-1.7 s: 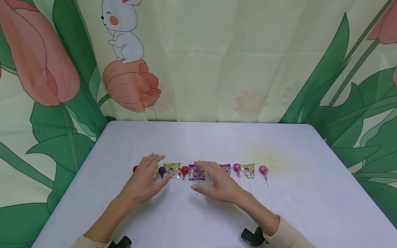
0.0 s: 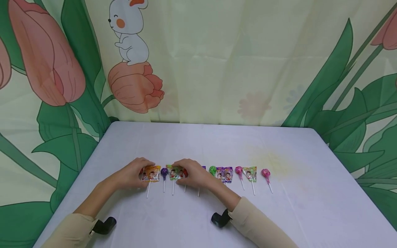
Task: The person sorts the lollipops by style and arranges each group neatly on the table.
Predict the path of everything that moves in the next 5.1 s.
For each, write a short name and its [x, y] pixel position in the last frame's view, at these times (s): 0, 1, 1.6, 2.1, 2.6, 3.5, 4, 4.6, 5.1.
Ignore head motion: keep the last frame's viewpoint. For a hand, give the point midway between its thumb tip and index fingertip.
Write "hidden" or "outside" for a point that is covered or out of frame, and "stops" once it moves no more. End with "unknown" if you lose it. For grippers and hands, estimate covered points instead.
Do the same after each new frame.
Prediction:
orange flat-wrapped lollipop: [151, 174] [151, 172] [151, 171] [153, 160] [159, 146] stops
left hand: [154, 176] [154, 177] [155, 174] [156, 163] [161, 149] stops

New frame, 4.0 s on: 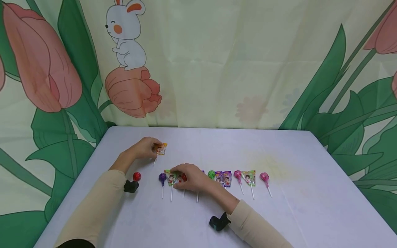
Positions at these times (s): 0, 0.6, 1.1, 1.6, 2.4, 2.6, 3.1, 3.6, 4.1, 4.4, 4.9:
green flat-wrapped lollipop: [173, 177] [173, 177] [174, 175] [174, 169] [175, 152] stops
right hand: [173, 180] [173, 180] [174, 178] [174, 172] [175, 154] [174, 153] [173, 152] [174, 154] [180, 161] [185, 167] [193, 177]

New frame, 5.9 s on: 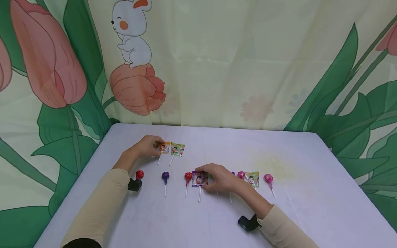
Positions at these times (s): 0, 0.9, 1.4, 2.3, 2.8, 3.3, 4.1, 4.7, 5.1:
purple flat-wrapped lollipop: [200, 178] [200, 178] [201, 177] [196, 152] [193, 150] stops
right hand: [201, 179] [202, 180] [202, 178] [197, 154] [194, 151] [195, 152] [198, 157] [206, 164] [213, 169]

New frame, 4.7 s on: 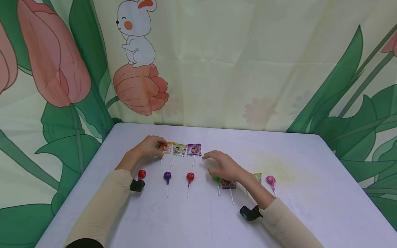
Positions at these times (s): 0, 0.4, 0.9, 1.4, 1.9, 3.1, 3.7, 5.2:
purple flat-wrapped lollipop: [228, 183] [228, 183] [228, 183] [230, 181] [231, 180] [224, 159] [214, 153] [211, 150]
right hand: [208, 165] [215, 170] [226, 178] [232, 184] [231, 184] [225, 163] [216, 154] [214, 153]

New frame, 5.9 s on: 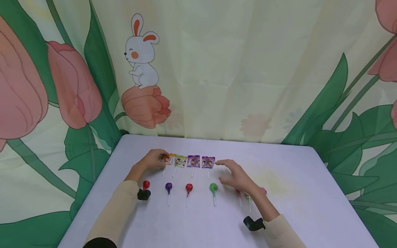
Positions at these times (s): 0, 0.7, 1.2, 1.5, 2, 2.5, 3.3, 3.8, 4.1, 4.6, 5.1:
green flat-wrapped lollipop: [247, 195] [247, 195] [247, 195] [247, 195] [247, 191] [248, 191] [249, 188] [243, 181] [237, 177] [231, 170] [226, 166]
right hand: [219, 172] [230, 186] [239, 189] [245, 191] [251, 194] [250, 194] [250, 192] [245, 185] [239, 181] [231, 173] [227, 169]

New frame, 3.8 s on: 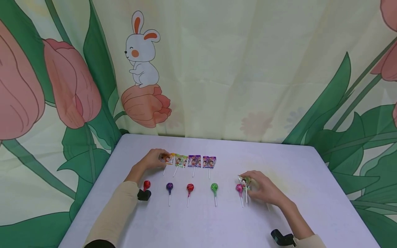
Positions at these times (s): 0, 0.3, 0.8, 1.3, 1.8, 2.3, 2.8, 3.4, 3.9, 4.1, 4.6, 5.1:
green flat-wrapped lollipop: [245, 182] [239, 178] [233, 170] [227, 167] stops
left hand: [170, 161] [170, 161] [169, 161] [170, 161] [170, 161] [169, 162] [165, 159] [153, 167] [145, 178] [146, 181] [148, 185] [149, 187]
right hand: [247, 185] [240, 181] [233, 173] [229, 169] [226, 167] [228, 168] [221, 172] [204, 185] [186, 192] [180, 192] [169, 187] [170, 188]

